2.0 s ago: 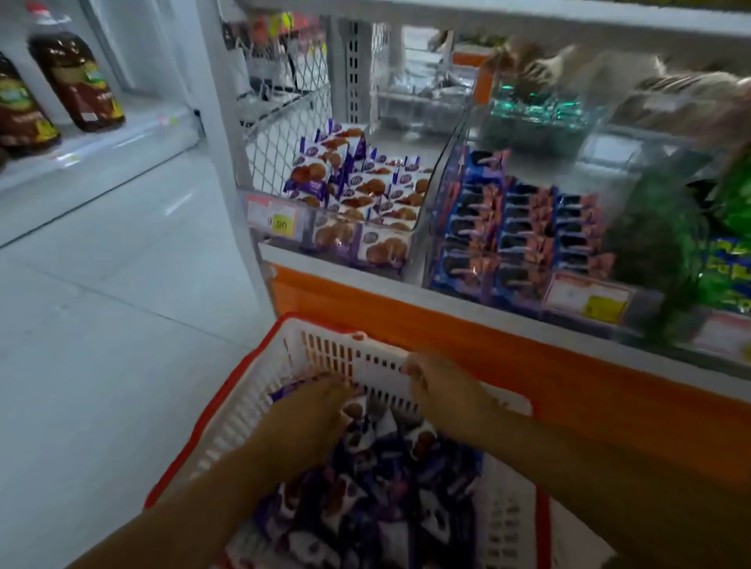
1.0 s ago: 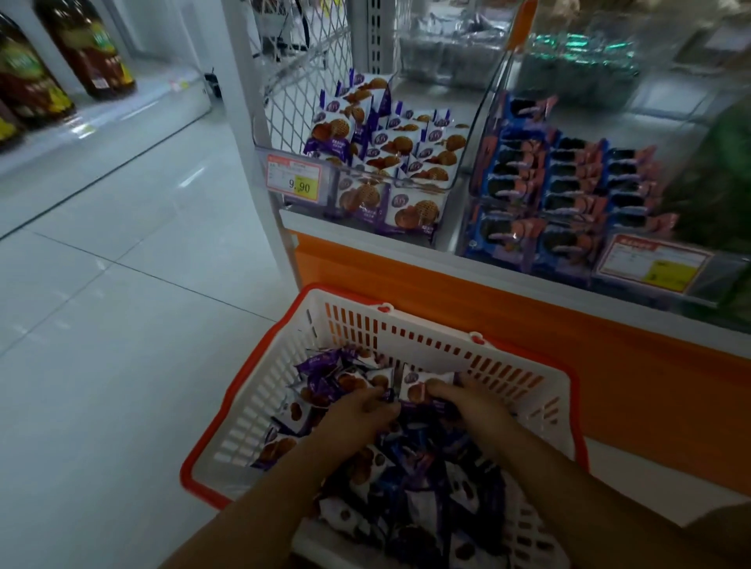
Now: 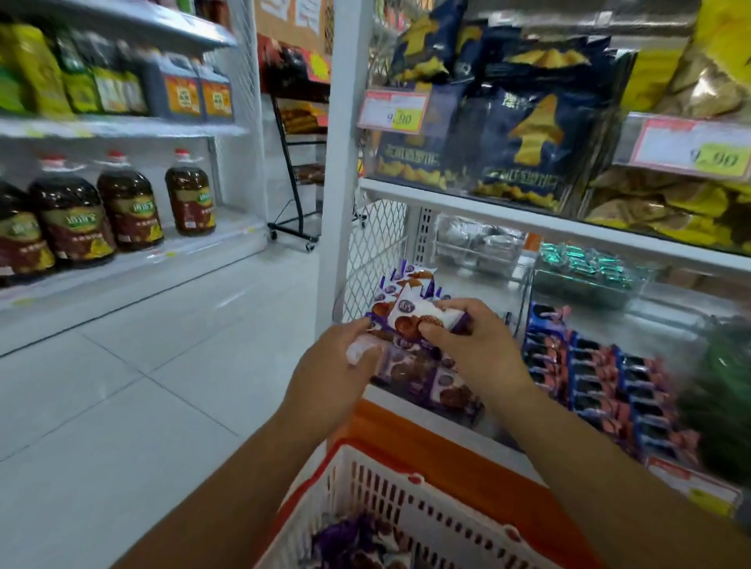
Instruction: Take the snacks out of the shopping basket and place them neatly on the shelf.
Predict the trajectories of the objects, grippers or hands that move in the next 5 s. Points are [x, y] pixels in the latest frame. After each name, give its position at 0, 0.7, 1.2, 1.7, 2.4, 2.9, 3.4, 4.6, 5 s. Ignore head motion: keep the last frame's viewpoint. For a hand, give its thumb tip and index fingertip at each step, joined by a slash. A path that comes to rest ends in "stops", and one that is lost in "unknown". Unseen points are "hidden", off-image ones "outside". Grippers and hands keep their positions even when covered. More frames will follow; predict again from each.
purple and white cookie packet: [421, 319] [376, 317] stops
purple and white cookie packet: hidden hidden hidden [400, 565] outside [436, 551] [413, 312] [372, 331] [372, 331]
left hand: [382, 341]/[376, 313] [358, 368]/[352, 319] outside/[382, 555] outside outside/[389, 550] [420, 547]/[424, 531] [366, 369]/[358, 329] outside outside
right hand: [424, 320]/[436, 302] [377, 311]/[398, 294] outside outside/[399, 546] outside [455, 552]/[441, 544] [421, 314]/[429, 296] outside outside

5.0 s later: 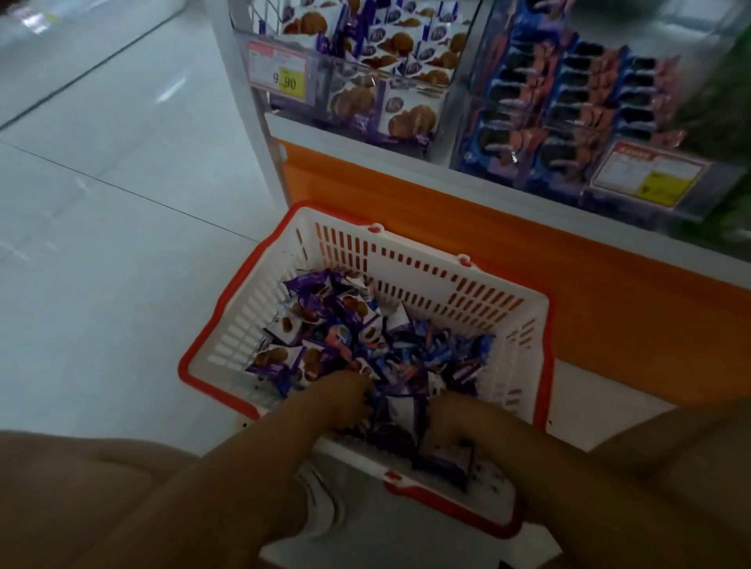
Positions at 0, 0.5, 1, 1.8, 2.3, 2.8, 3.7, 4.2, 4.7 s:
purple and white cookie packet: hidden [416, 373] [408, 275] [363, 128] outside outside outside stops
purple and white cookie packet: hidden hidden hidden hidden hidden hidden hidden [381, 389] [391, 320]
left hand: [369, 408]/[371, 393] [412, 372]/[417, 352] [404, 277]/[408, 264] [351, 105]/[354, 111] [290, 37]/outside [272, 63]/outside [349, 365]/[349, 358] [352, 375]/[351, 385] [375, 309]/[377, 290]
right hand: [419, 449]/[422, 417] [419, 357]/[408, 360] [425, 269]/[407, 272] [381, 139]/[386, 118] outside [411, 4]/outside [439, 369]/[430, 355] [378, 382]/[384, 378] [403, 328]/[388, 300]

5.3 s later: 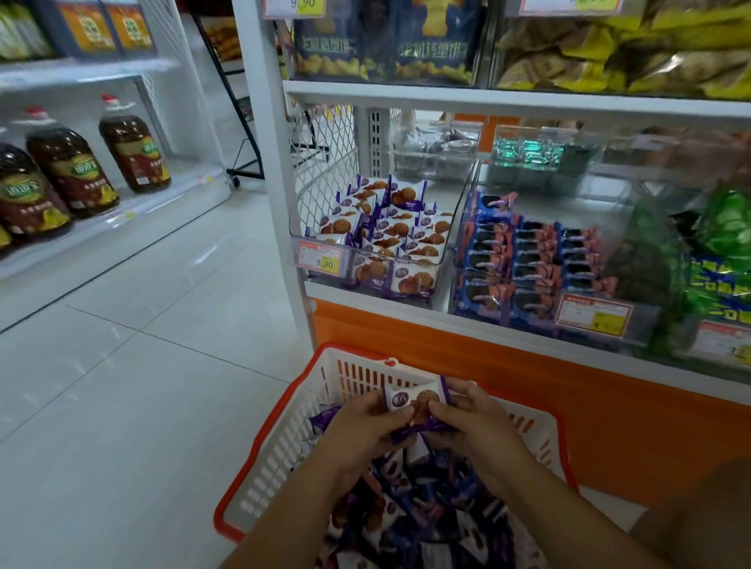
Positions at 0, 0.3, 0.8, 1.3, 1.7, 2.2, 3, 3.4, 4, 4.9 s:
purple and white cookie packet: [417, 404] [399, 301] [407, 190] [404, 203] stops
purple and white cookie packet: hidden hidden hidden hidden hidden hidden [402, 436] [402, 403] [379, 244] [392, 221]
left hand: [411, 409]/[414, 394] [389, 296]/[390, 284] [337, 266]/[322, 222] [341, 259]/[327, 218] [355, 353]/[358, 328] [348, 529]/[355, 489] [398, 437]/[401, 426] [403, 408]/[403, 401] [343, 259]/[348, 247] [342, 273]/[331, 233]
right hand: [427, 401]/[429, 380] [399, 292]/[406, 282] [402, 189]/[426, 182] [402, 192]/[429, 177] [415, 261]/[414, 242] [400, 497]/[397, 479] [414, 415]/[403, 417] [415, 410]/[407, 390] [388, 236]/[388, 214] [390, 218]/[409, 209]

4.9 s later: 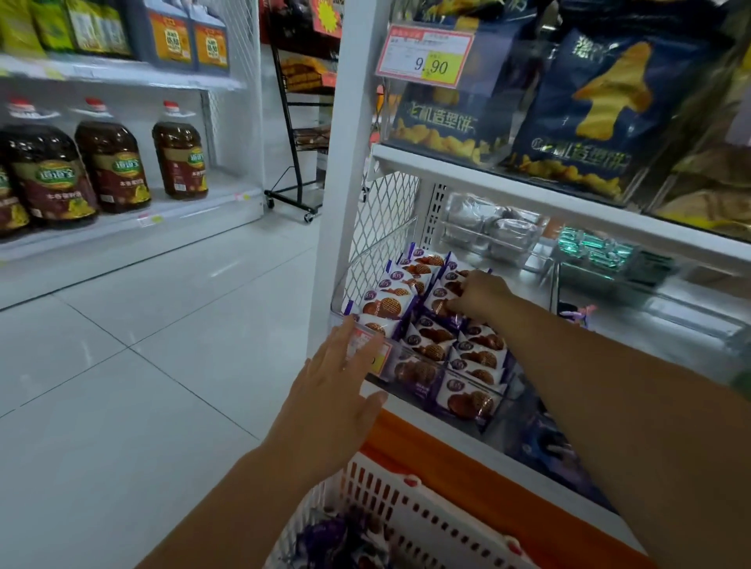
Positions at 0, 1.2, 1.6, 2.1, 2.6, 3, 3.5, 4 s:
purple and white cookie packet: hidden outside outside outside outside outside [476, 294] [439, 325]
left hand: [389, 384]/[385, 326] outside outside/[370, 563] outside outside/[424, 556] outside/[442, 558] [398, 377]/[390, 321] [382, 382]/[382, 318]
right hand: [444, 304]/[467, 297] outside/[371, 553] outside outside outside outside/[456, 566] [472, 296]/[484, 276] [438, 325]/[453, 312]

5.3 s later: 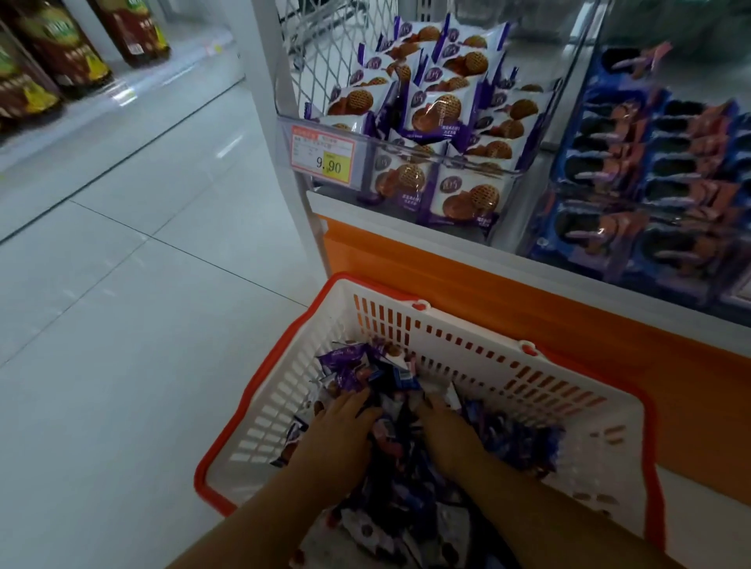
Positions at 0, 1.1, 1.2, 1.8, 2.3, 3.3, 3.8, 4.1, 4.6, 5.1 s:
purple and white cookie packet: hidden [453, 403] [452, 383] [417, 125] [422, 119] stops
purple and white cookie packet: hidden hidden hidden hidden hidden [442, 403] [421, 405] [447, 405] [454, 389] [418, 278]
left hand: [377, 429]/[386, 393] [447, 395]/[448, 375] [442, 355]/[444, 338] [362, 204]/[340, 115] [348, 222]/[333, 138] [385, 432]/[395, 383] [433, 429]/[433, 386] [452, 418]/[453, 422] [444, 401]/[455, 385] [403, 264]/[419, 269]
right hand: [422, 420]/[413, 399] [465, 408]/[459, 374] [463, 374]/[463, 336] [422, 113]/[430, 89] [423, 54]/[435, 9] [446, 416]/[437, 394] [462, 395]/[443, 389] [466, 382]/[452, 381] [453, 398]/[442, 373] [431, 288]/[431, 253]

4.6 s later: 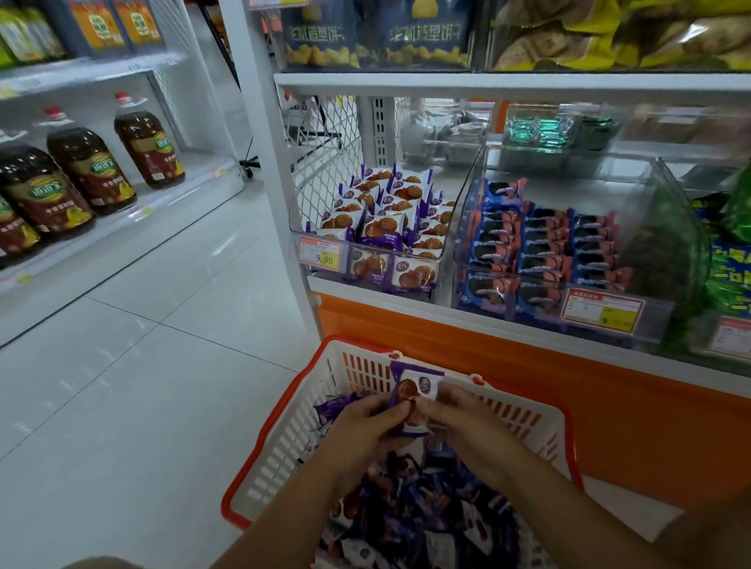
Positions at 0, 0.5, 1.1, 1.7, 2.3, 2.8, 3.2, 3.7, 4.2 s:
purple and white cookie packet: [415, 398] [382, 319] [366, 250] [371, 253] stops
purple and white cookie packet: hidden hidden hidden hidden hidden [417, 409] [424, 351] [392, 224] [446, 163]
left hand: [409, 405]/[417, 397] [372, 311]/[383, 316] [347, 281]/[333, 230] [365, 449]/[374, 414] [394, 489]/[396, 466] [396, 405]/[403, 401] [403, 320]/[408, 323] [363, 224]/[373, 218] [361, 278]/[352, 233]
right hand: [414, 401]/[407, 389] [389, 323]/[387, 304] [369, 246]/[366, 236] [425, 414]/[425, 416] [451, 498]/[442, 475] [426, 405]/[418, 385] [428, 343]/[424, 324] [397, 238]/[396, 213] [440, 171]/[457, 154]

